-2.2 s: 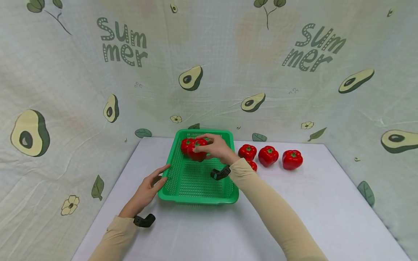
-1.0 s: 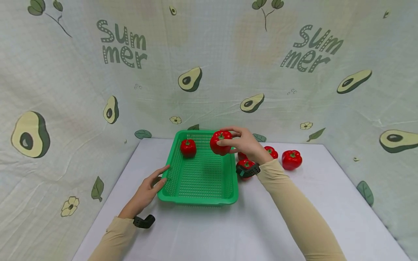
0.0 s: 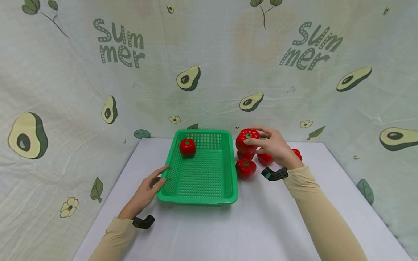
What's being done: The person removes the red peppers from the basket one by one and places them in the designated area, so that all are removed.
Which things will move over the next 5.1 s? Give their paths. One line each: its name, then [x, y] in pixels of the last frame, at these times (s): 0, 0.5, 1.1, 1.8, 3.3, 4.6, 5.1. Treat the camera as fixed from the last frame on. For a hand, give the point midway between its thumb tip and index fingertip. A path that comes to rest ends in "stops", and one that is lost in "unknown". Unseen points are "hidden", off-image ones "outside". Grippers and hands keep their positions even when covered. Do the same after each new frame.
red bell pepper: [248, 141] [261, 145] [268, 156] [271, 168] [269, 173] stops
right hand: [250, 135] [263, 138] [274, 150] [276, 162] [273, 167] [283, 154] [273, 147]

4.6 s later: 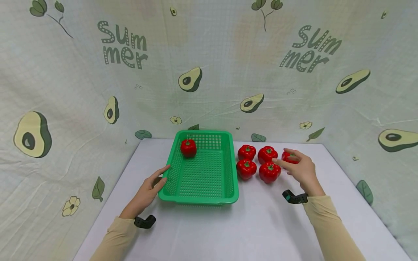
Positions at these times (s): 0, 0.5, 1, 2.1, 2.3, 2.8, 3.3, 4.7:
right hand: [283, 155] [273, 148] [264, 146] [242, 140] [235, 138] [222, 136] [215, 135] [197, 140]

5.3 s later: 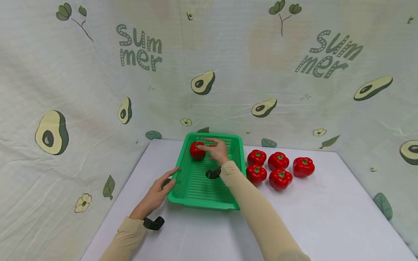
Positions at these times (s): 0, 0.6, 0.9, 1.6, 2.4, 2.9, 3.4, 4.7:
red bell pepper: [198, 151] [198, 151] [198, 151] [198, 151] [198, 151] [199, 149] [201, 145] [207, 138]
right hand: [203, 143] [198, 145] [198, 145] [197, 145] [197, 146] [197, 143] [198, 139] [206, 131]

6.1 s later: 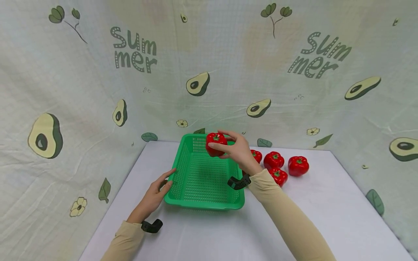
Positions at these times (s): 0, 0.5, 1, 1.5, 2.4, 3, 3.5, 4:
red bell pepper: [216, 144] [227, 149] [236, 154] [248, 162] [273, 169] [296, 172] [305, 176] [305, 183]
right hand: [216, 138] [227, 142] [238, 149] [251, 157] [277, 164] [301, 167] [313, 170] [314, 176]

